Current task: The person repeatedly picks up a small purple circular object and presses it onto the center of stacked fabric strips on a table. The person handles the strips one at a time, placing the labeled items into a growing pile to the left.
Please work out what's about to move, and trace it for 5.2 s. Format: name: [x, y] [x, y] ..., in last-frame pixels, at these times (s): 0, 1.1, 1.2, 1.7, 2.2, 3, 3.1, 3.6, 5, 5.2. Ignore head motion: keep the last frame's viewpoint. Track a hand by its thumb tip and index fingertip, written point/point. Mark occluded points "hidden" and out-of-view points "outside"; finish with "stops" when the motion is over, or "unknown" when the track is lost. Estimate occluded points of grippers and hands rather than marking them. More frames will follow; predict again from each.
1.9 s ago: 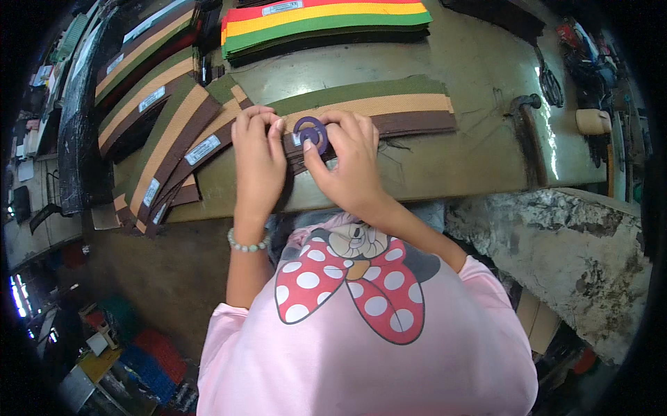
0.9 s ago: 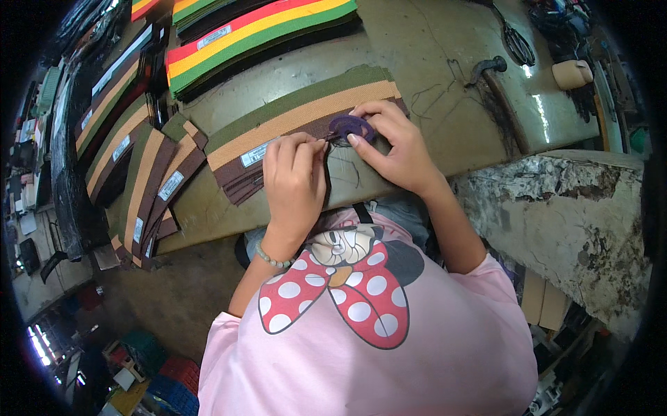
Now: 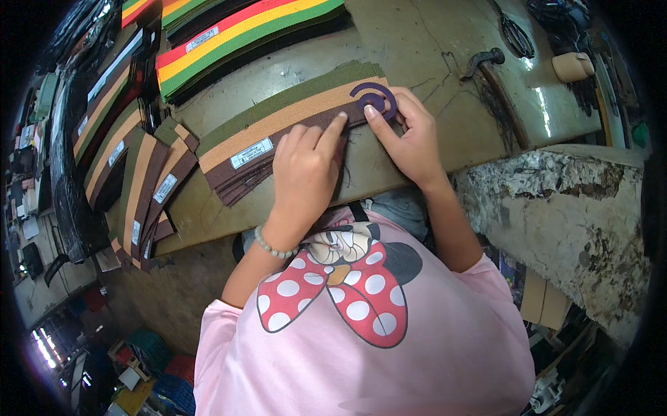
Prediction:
purple spiral coil: [373, 102] [452, 70] [473, 64] [484, 55] [472, 45] [261, 115] [263, 116] [242, 123] [237, 131] [308, 65]
green, tan and brown fabric strip: [292, 119] [291, 114] [291, 115] [284, 113] [302, 138] [292, 141] [293, 141] [285, 142] [286, 142] [278, 144]
left hand: [334, 145]/[337, 122] [283, 156]/[274, 136] [276, 156]/[272, 137] [237, 147]/[243, 125] [233, 152]/[231, 140] [242, 163]/[223, 144] [223, 175]/[208, 156] [231, 173]/[223, 172] [225, 145]/[221, 149] [305, 189]/[294, 170]
right hand: [369, 110]/[370, 101] [442, 75]/[446, 73] [469, 65]/[478, 57] [482, 53]/[492, 32] [461, 51]/[473, 31] [260, 121]/[263, 91] [260, 123]/[262, 93] [242, 131]/[242, 104] [238, 132]/[236, 105] [301, 72]/[309, 46]

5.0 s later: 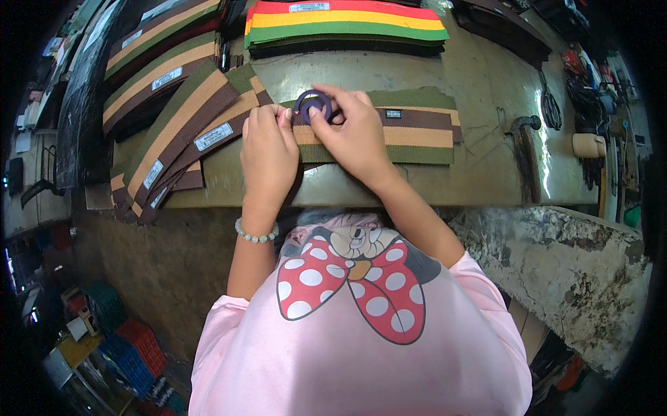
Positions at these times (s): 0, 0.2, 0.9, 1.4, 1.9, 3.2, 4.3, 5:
purple spiral coil: [313, 107] [406, 77] [409, 165] [366, 132] [360, 136] [394, 121] [424, 126] [412, 123]
green, tan and brown fabric strip: [362, 135] [353, 134] [176, 79] [187, 94] stops
green, tan and brown fabric strip: [379, 124] [379, 124] [379, 124] [378, 116] [375, 114] [380, 115] [384, 115] [392, 114]
left hand: [296, 116]/[287, 119] [363, 184]/[358, 163] [125, 103]/[128, 84] [326, 156]/[322, 146] [329, 155]/[322, 146] [356, 149]/[360, 137] [382, 142]/[384, 133] [374, 134]/[368, 131]
right hand: [315, 108]/[320, 82] [403, 81]/[409, 61] [414, 178]/[411, 159] [379, 140]/[376, 127] [364, 145]/[363, 131] [394, 130]/[393, 116] [423, 132]/[422, 126] [412, 133]/[414, 125]

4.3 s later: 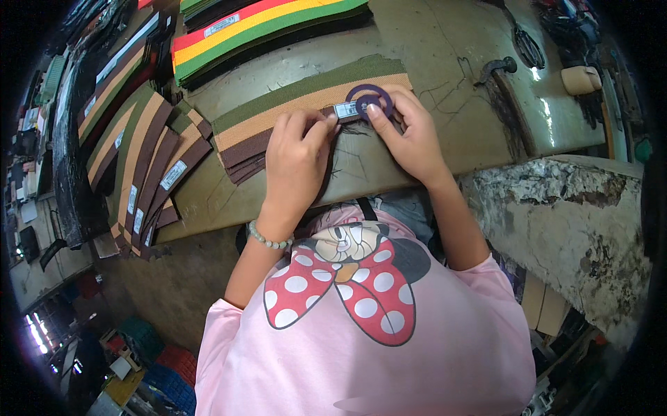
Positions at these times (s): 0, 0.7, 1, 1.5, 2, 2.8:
purple spiral coil: [369, 103] [357, 103] [350, 108] [373, 89] [401, 75] [352, 61]
left hand: [328, 133]/[327, 124] [317, 128]/[310, 127] [315, 129]/[309, 128] [342, 139]/[348, 129] [309, 132]/[312, 117] [320, 86]/[307, 90]
right hand: [368, 110]/[369, 103] [359, 114]/[361, 104] [355, 115]/[358, 106] [374, 93]/[366, 92] [407, 82]/[400, 82] [345, 68]/[344, 82]

